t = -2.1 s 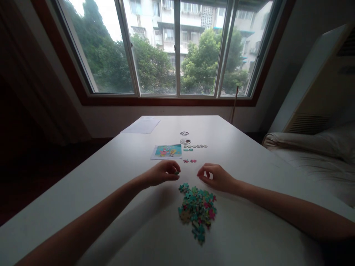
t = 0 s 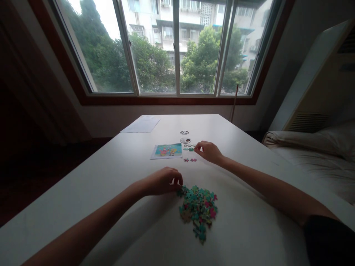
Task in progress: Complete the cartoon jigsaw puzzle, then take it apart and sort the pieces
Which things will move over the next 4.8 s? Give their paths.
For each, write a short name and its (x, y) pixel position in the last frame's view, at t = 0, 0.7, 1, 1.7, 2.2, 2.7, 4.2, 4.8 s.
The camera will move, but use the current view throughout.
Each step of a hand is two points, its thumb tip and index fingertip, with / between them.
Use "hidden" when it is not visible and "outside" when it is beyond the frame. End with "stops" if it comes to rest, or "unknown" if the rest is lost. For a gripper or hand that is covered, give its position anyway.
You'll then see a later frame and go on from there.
green edge puzzle piece: (196, 149) (185, 151) stops
pink puzzle piece: (214, 197) (214, 197) (214, 197) (214, 197) (212, 201) (197, 178) (204, 161) (204, 160)
left hand: (180, 189)/(182, 189) (173, 187)/(178, 188) (173, 194)/(175, 191) (177, 198)/(181, 198) (182, 194)/(183, 196) (196, 182)/(194, 183) (183, 177)/(184, 179) (185, 177)/(186, 180)
right hand: (196, 150)/(196, 150) (189, 151)/(188, 151) (188, 152)/(186, 152) (216, 211)/(209, 199) (215, 215)/(211, 209) (200, 179)/(201, 180) (208, 161)/(208, 161) (208, 165)/(203, 164)

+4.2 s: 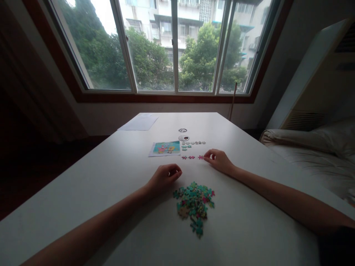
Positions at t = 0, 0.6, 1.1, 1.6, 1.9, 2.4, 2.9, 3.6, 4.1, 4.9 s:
pink and teal puzzle piece: (205, 199) (205, 199) (205, 199) (205, 199) (205, 199) (205, 199) (205, 199) (206, 196) (199, 185) (191, 174)
left hand: (180, 173)/(180, 175) (182, 173)/(182, 175) (183, 173)/(183, 175) (182, 173)/(182, 175) (182, 173)/(182, 175) (183, 173)/(184, 176) (184, 174)/(184, 176) (184, 176)/(184, 178) (190, 181)/(190, 183) (191, 178)/(190, 181)
right hand: (205, 157)/(205, 158) (205, 162)/(200, 160) (205, 162)/(200, 160) (216, 200)/(212, 188) (219, 196)/(211, 186) (220, 196)/(214, 188) (213, 206)/(205, 195) (215, 204)/(206, 200) (204, 187)/(200, 185) (199, 176)/(197, 173)

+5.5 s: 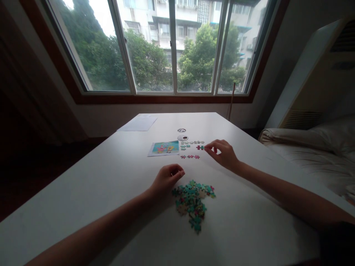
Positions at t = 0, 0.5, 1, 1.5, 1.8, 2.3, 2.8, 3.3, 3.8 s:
pink and teal puzzle piece: (200, 148) (205, 155) stops
green and yellow puzzle piece: (211, 191) (211, 191) (211, 191) (211, 191) (211, 191) (211, 191) (211, 191) (213, 192) (215, 203)
right hand: (206, 150)/(206, 150) (209, 154)/(208, 155) (204, 161)/(200, 159) (203, 163)/(198, 159) (205, 158)/(203, 158) (206, 158)/(202, 159) (206, 158)/(202, 159) (217, 195)/(213, 189) (212, 190)/(210, 186)

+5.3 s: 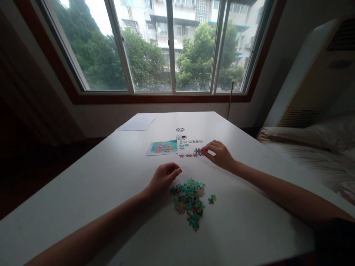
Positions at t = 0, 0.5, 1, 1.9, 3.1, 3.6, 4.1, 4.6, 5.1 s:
teal puzzle piece with pink tip: (198, 151) (209, 153) stops
green and yellow puzzle piece: (212, 199) (212, 199) (212, 199) (212, 195) (186, 167) (187, 168) (187, 169) (189, 161) (180, 162)
left hand: (181, 169)/(180, 173) (181, 170)/(180, 174) (182, 170)/(180, 174) (181, 170)/(181, 174) (184, 170)/(182, 174) (184, 170)/(183, 173) (184, 171)/(183, 174) (172, 159)/(173, 160) (176, 168)/(178, 162)
right hand: (202, 153)/(202, 153) (212, 152)/(212, 152) (210, 153)/(209, 153) (219, 199)/(215, 193) (192, 170)/(194, 170) (194, 168)/(195, 168) (194, 171)/(193, 170) (195, 162)/(195, 162) (187, 162)/(185, 161)

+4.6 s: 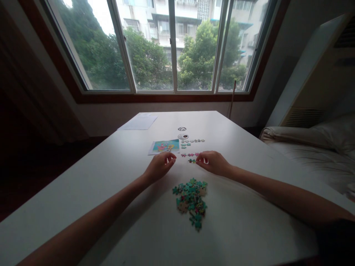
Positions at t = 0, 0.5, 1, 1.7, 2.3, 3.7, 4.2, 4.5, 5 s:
green and yellow puzzle piece: (192, 161) (183, 162) stops
green puzzle piece: (204, 185) (204, 185) (204, 185) (206, 186) (201, 179) (200, 164) (191, 149) (190, 150) (191, 153)
left hand: (174, 160)/(175, 160) (178, 168)/(181, 163) (179, 170)/(182, 161) (185, 171)/(186, 164) (198, 187)/(199, 187) (187, 174)/(186, 179) stops
right hand: (198, 162)/(197, 163) (190, 162)/(187, 161) (189, 162)/(186, 161) (211, 191)/(204, 186) (204, 186)/(204, 179) (202, 167)/(201, 159) (192, 151)/(192, 147) (192, 151)/(191, 149) (196, 163)/(194, 162)

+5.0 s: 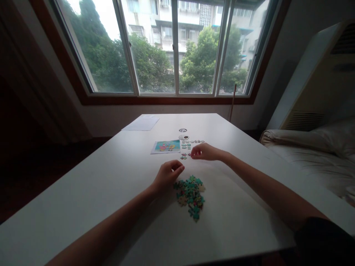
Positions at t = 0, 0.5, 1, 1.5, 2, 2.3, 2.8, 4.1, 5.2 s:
teal edge puzzle piece: (198, 181) (199, 183) (197, 181) (194, 172) (192, 168) (194, 167) (203, 154) (192, 148) (192, 148)
left hand: (184, 167)/(183, 171) (185, 168)/(185, 172) (188, 172)/(188, 175) (192, 173)/(192, 176) (191, 170)/(190, 174) (190, 169)/(190, 173) (184, 167)/(184, 170) (181, 166)/(181, 170) (188, 173)/(188, 176)
right hand: (194, 158)/(192, 158) (206, 196)/(203, 186) (200, 185)/(202, 182) (200, 176)/(199, 175) (199, 172)/(197, 168) (200, 169)/(198, 167) (208, 156)/(207, 155) (198, 146)/(197, 146) (198, 180)/(198, 178)

